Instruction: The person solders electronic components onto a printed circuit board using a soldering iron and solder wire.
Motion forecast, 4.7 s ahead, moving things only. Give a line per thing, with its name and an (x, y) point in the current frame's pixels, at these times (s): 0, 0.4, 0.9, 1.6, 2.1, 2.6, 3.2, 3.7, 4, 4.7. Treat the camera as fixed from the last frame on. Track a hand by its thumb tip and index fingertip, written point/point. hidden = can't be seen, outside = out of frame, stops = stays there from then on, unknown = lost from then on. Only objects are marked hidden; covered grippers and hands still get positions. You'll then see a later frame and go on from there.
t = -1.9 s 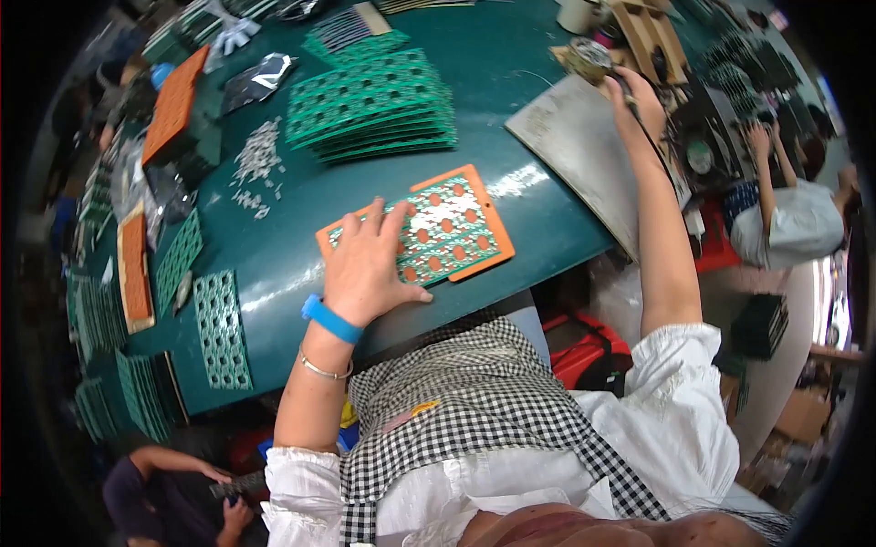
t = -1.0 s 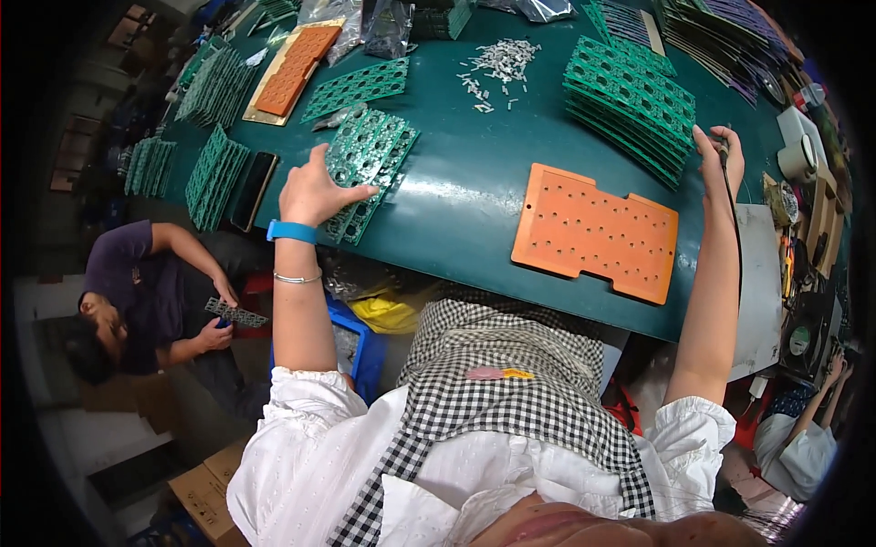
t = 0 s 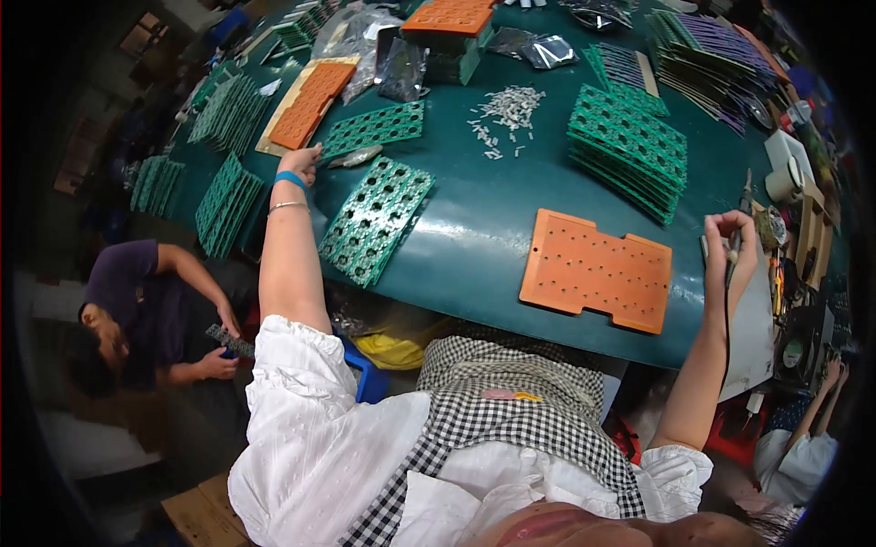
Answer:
soldering iron: (740, 219) (737, 250) (710, 274) (696, 274) (689, 302) (699, 283) (759, 391) (755, 392) (747, 370) (708, 292)
green circuit board panel: (374, 129) (343, 123) (538, 204) (605, 272) (609, 276) (602, 282) (606, 275) (605, 275) (595, 275) (595, 275)
gray metal plate: (747, 321) (747, 321) (747, 321) (747, 321) (747, 321) (747, 321) (732, 312) (730, 311) (740, 320) (606, 276)
thin solder wire: hidden (296, 221) (365, 223) (530, 237) (531, 258) (532, 245) (532, 234) (538, 226) (519, 225) hidden
left hand: (321, 142)/(317, 153) (288, 156)/(288, 157) (418, 224)/(415, 219) (522, 235)/(539, 232) (529, 275)/(539, 256) (542, 258)/(544, 232) (535, 246)/(541, 224) (541, 245)/(544, 222) (529, 238)/(534, 217) (520, 240)/(521, 223)
right hand: (713, 219)/(722, 219) (706, 252)/(719, 248) (701, 277)/(700, 271) (665, 288)/(680, 275) (658, 313)/(672, 302) (666, 285)/(684, 273) (758, 367)/(774, 376) (748, 373)/(763, 384) (758, 391)/(768, 404) (678, 298)/(692, 302)

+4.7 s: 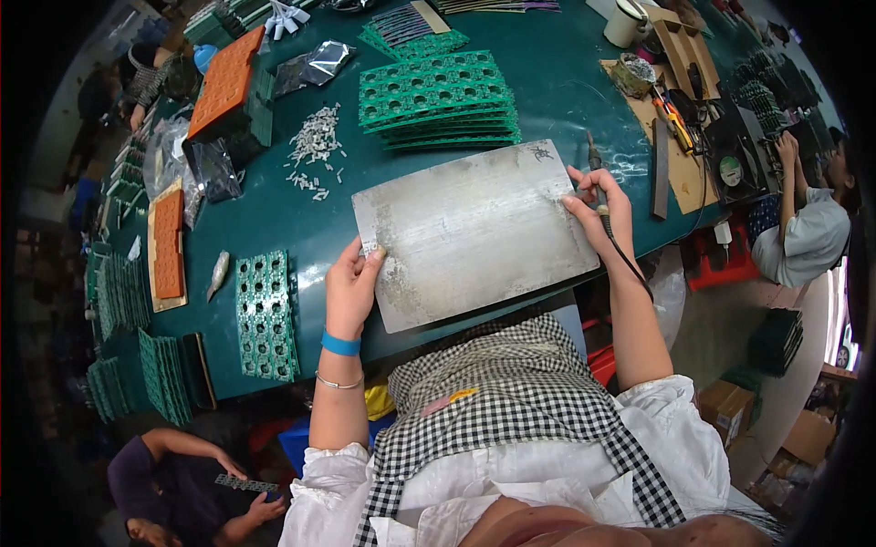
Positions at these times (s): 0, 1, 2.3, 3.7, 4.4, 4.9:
soldering iron: (597, 174) (722, 238) (597, 215) (491, 262) (493, 260) (485, 259)
gray metal plate: (475, 232) (585, 192) (636, 167) stops
thin solder wire: hidden hidden (400, 269) (408, 251) (415, 257) (407, 248)
left hand: (381, 252)/(376, 233) (411, 261)/(404, 231) (404, 280)/(404, 273) (395, 263)/(393, 260) (402, 268)/(398, 265) (393, 260)/(391, 257)
right hand: (569, 199)/(585, 194) (703, 223)/(713, 225) (584, 234)/(583, 235) (491, 276)/(496, 252) stops

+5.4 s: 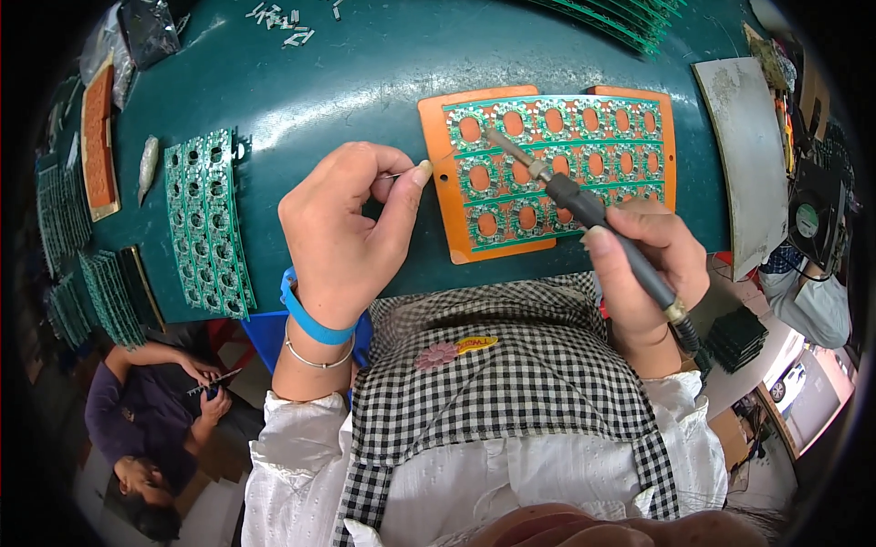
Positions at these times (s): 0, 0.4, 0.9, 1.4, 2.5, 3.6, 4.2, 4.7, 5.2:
soldering iron: (586, 212) (585, 199) (577, 198) (593, 203) (612, 193) (622, 204) (658, 195) (621, 201) (721, 206)
thin solder wire: (445, 159) (462, 130) (465, 130) (487, 136) (506, 122) (529, 135) (547, 134) (527, 141) (521, 152)
left hand: (415, 169)/(413, 166) (436, 144)/(431, 139) (441, 144)/(437, 140) (467, 151)/(464, 140) (485, 133)/(480, 126) (507, 147)/(507, 138) (514, 142)/(510, 137) (505, 150)/(503, 142) (492, 167)/(488, 161)
right hand: (581, 233)/(609, 217) (586, 215)/(611, 199) (575, 218)/(600, 202) (600, 222)/(622, 208) (612, 208)/(631, 194) (620, 217)/(641, 207) (663, 209)/(679, 203) (622, 211)/(640, 205) (724, 216)/(739, 209)

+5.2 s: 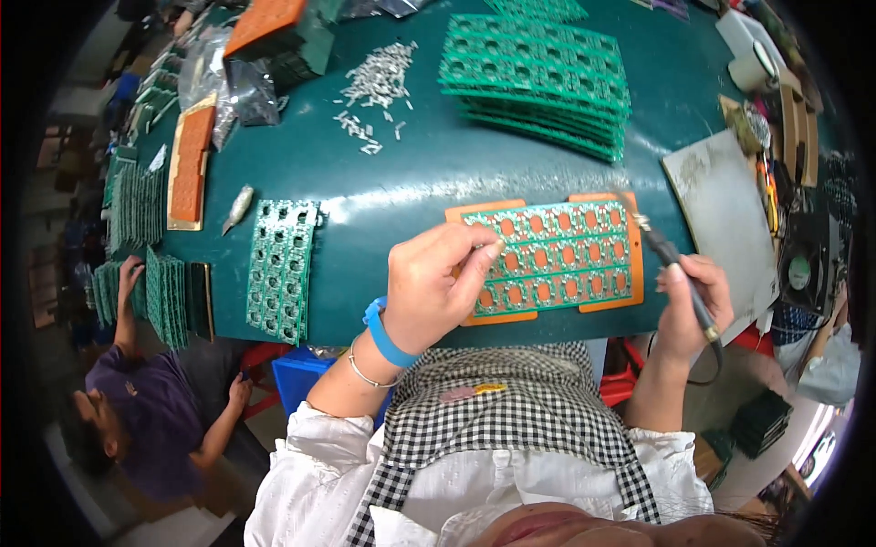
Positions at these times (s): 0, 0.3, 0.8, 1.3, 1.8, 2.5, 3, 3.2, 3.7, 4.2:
soldering iron: (671, 260) (760, 199) (776, 223) (771, 180) (664, 284) (608, 274) (596, 266) (592, 269) (607, 272) (631, 264)
thin solder wire: (511, 237) (451, 155) (493, 195) (518, 220) (534, 237) (531, 232) (529, 224) (531, 228) (543, 227) (542, 228)
left hand: (493, 247)/(490, 242) (439, 198)/(431, 183) (509, 234)/(514, 236) (519, 257)/(517, 251) (514, 242)/(510, 240) (508, 238)/(507, 234) (514, 230)/(513, 224) (515, 233)/(513, 228) (532, 232)/(532, 225) (525, 231)/(520, 228)
right hand: (675, 267)/(686, 257) (761, 223)/(771, 217) (777, 204)/(786, 201) (771, 189)/(779, 184) (678, 294)/(690, 292) (613, 285)/(629, 281) (599, 280)/(616, 273) (600, 284)/(617, 276) (610, 284)/(628, 280) (642, 275)/(656, 274)

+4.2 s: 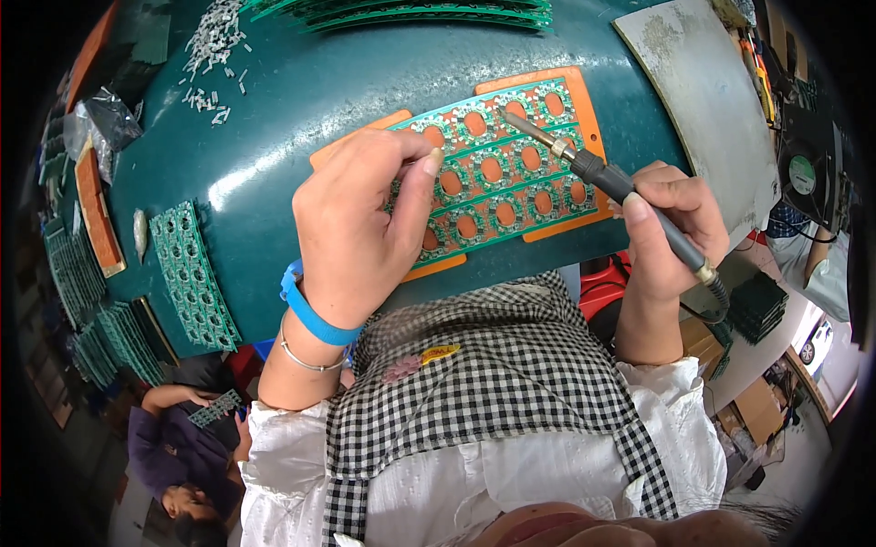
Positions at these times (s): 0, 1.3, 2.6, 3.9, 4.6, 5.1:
soldering iron: (605, 179) (590, 172) (643, 173) (637, 170) (653, 163) (641, 157)
thin solder wire: (456, 146) (469, 126) (497, 128) (528, 115) (545, 104) (534, 98)
left hand: (432, 156)/(421, 155) (450, 136)/(445, 128) (470, 143)/(463, 144) (509, 126)/(502, 121) (525, 112)/(520, 106) (516, 101)/(510, 95)
right hand: (623, 196)/(644, 194) (601, 185)/(620, 181) (658, 187)/(673, 186) (644, 179)/(659, 179) (663, 170)/(677, 170) (650, 167)/(665, 167)

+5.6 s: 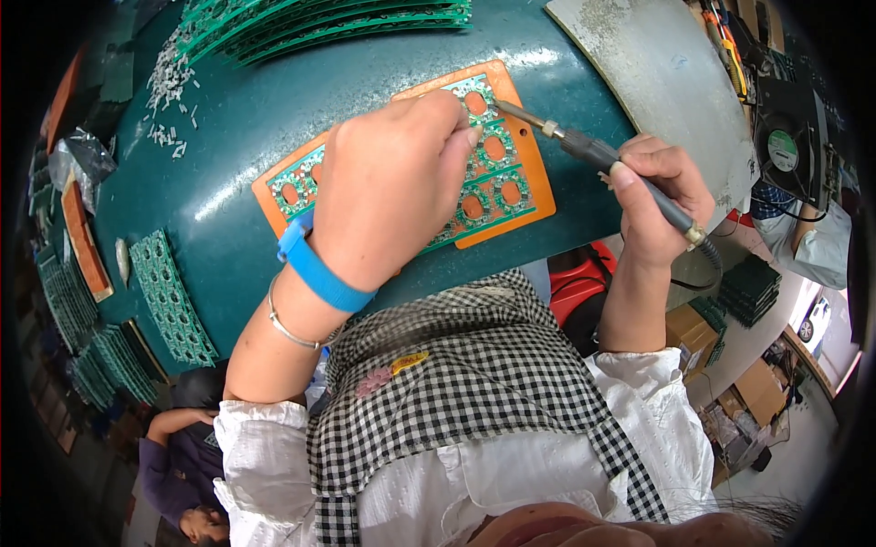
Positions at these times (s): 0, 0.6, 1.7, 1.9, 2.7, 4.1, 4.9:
soldering iron: (602, 157) (613, 194) (588, 209) (588, 210) (574, 203) (571, 215) (668, 161)
thin solder wire: (489, 124) (498, 143) (483, 163) (485, 172) (458, 157) (429, 193) (412, 215)
left hand: (468, 133)/(458, 129) (477, 157)/(469, 154) (461, 174)/(455, 176) (468, 184)/(462, 180) (440, 174)/(433, 170) (403, 215)/(397, 210) (396, 230)/(387, 233)
right hand: (617, 168)/(633, 168) (625, 206)/(641, 204) (602, 223)/(621, 220) (602, 224)/(621, 221) (587, 215)/(604, 213) (590, 228)/(608, 223) (690, 176)/(702, 175)

